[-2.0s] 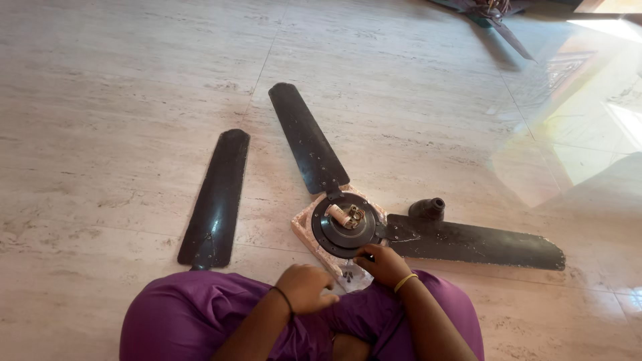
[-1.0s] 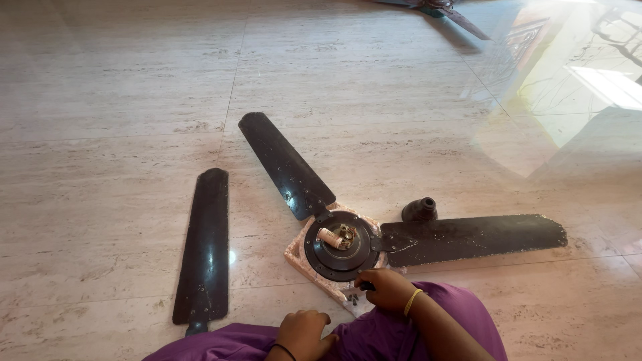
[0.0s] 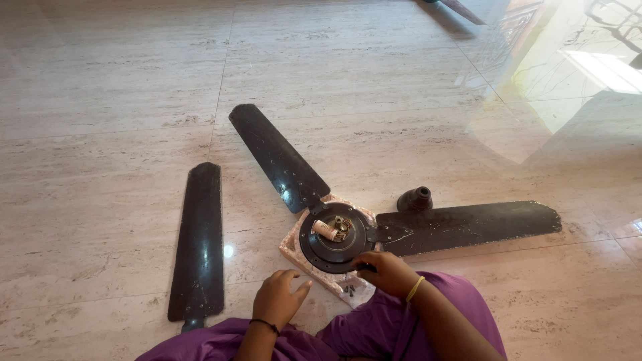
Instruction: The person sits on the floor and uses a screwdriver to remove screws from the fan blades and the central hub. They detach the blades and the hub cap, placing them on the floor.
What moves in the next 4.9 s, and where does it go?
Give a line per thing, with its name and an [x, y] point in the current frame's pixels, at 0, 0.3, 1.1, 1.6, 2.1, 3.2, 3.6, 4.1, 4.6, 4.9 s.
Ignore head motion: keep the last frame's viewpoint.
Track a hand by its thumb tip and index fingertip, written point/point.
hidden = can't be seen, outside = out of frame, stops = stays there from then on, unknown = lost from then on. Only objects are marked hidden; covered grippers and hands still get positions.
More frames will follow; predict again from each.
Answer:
black-handled screwdriver: [362, 267] [386, 229] [377, 240] [369, 201] [348, 207] [341, 196] [336, 199] [333, 199] stops
left hand: [310, 284]/[297, 278] [313, 279]/[292, 257] [327, 292]/[300, 257] [322, 283]/[298, 257] [304, 263]/[281, 259] [306, 262]/[284, 252] stops
right hand: [360, 274]/[355, 265] [383, 233]/[380, 221] [393, 217]/[395, 211] [388, 192]/[391, 186] [349, 192]/[348, 186] [348, 192]/[353, 184] [338, 196]/[344, 184] [331, 198]/[343, 190] [329, 198]/[342, 191] [329, 196]/[334, 188]

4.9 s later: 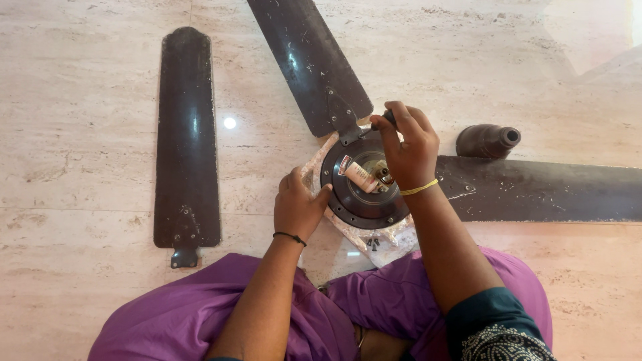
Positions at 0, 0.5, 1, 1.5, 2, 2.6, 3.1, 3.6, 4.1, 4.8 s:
black-handled screwdriver: [380, 122] [380, 120] [374, 122] [382, 120] [383, 119] [353, 132] [216, 139] stops
right hand: [376, 117]/[388, 107] [380, 117]/[383, 101] [371, 126]/[366, 113] [382, 114]/[383, 100] [390, 108]/[389, 93] [384, 114]/[380, 109] [370, 131]/[372, 124] [371, 133]/[375, 132] [364, 124]/[372, 125] [355, 132]/[366, 130]

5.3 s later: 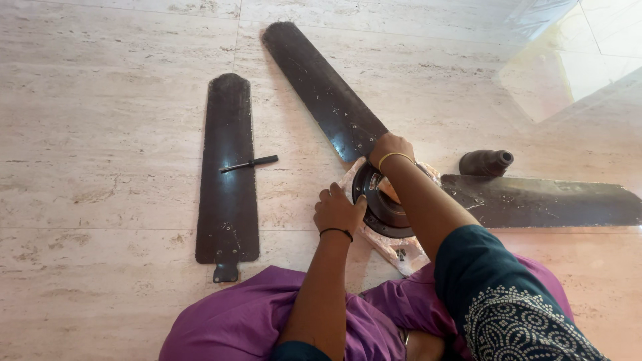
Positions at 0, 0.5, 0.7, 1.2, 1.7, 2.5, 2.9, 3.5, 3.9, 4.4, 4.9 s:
right hand: [377, 152]/[383, 151] [377, 150]/[380, 149] [376, 147]/[378, 145] [377, 155]/[382, 151] [379, 156]/[380, 158] [375, 159]/[376, 158] [378, 158]/[380, 159] [374, 163]/[371, 160] [375, 150]/[376, 151] [378, 159]/[383, 160] [392, 154]/[395, 156]

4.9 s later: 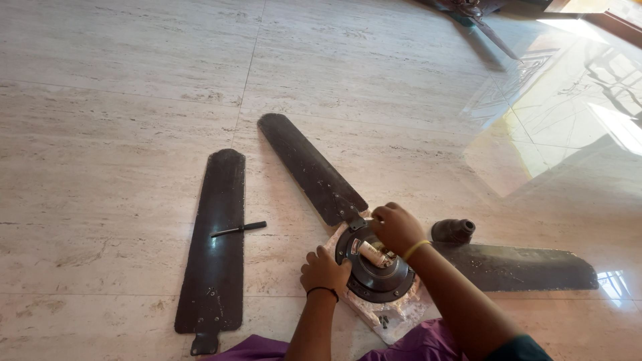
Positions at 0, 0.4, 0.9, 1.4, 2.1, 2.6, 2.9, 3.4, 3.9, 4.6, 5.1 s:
small metal screw: [367, 219] hidden hidden hidden [406, 293] hidden hidden hidden hidden hidden hidden
right hand: [372, 220]/[374, 222] [454, 287]/[447, 281] [411, 283]/[406, 280] [404, 301]/[397, 297] [400, 302]/[398, 297] [386, 303]/[383, 304] [383, 302]/[381, 303] [384, 314]/[382, 313] [392, 321]/[380, 313] [401, 312]/[383, 295] [396, 314]/[375, 300]

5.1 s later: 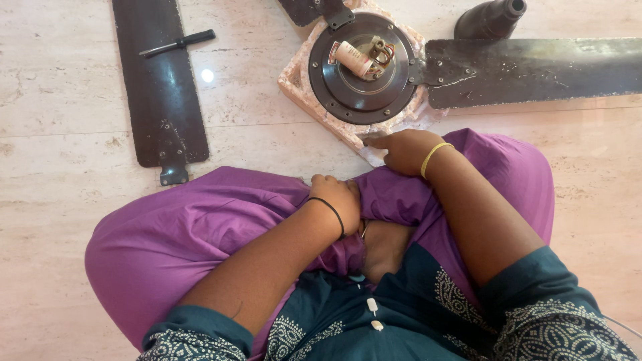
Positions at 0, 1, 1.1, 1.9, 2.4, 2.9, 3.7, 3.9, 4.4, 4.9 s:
right hand: [389, 157]/[367, 142] [396, 154]/[381, 142] [396, 155]/[381, 145] [395, 157]/[383, 151] [393, 156]/[378, 146] [390, 154]/[371, 144] [393, 155]/[381, 146] [389, 157]/[385, 154] [385, 161]/[367, 152] [391, 159]/[384, 153]

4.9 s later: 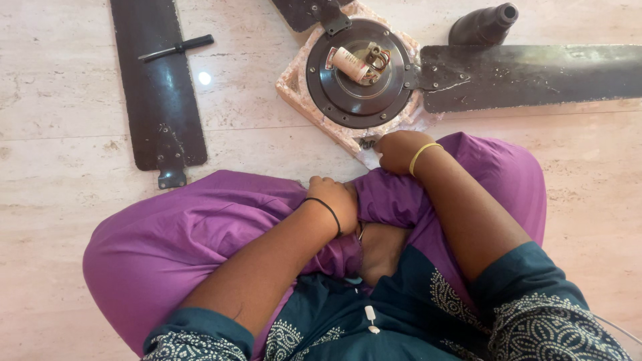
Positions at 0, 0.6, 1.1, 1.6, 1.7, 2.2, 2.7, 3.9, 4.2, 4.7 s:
black-handled screwdriver: [179, 48] [179, 48] [179, 48] [179, 48] [179, 48] [179, 48] [179, 48] [179, 48] [179, 48] [180, 78]
dark brown fan blade: [305, 11] [305, 11] [305, 11] [305, 11] outside outside outside outside outside outside
left hand: [349, 217]/[343, 194] [285, 130]/[285, 108] [228, 35]/[216, 28] [278, 33]/[275, 38] [279, 30]/[277, 31] [197, 35]/[193, 22] [46, 44]/[84, 63] [39, 40]/[79, 77] [27, 38]/[66, 72] [40, 40]/[68, 81]
right hand: [388, 161]/[381, 155] [381, 171]/[372, 158] [362, 181]/[367, 175] [338, 193]/[353, 186] [337, 192]/[351, 185] [347, 169]/[343, 165] [294, 176]/[289, 170] [220, 68]/[200, 49] [213, 65]/[202, 50] [214, 87]/[202, 78]

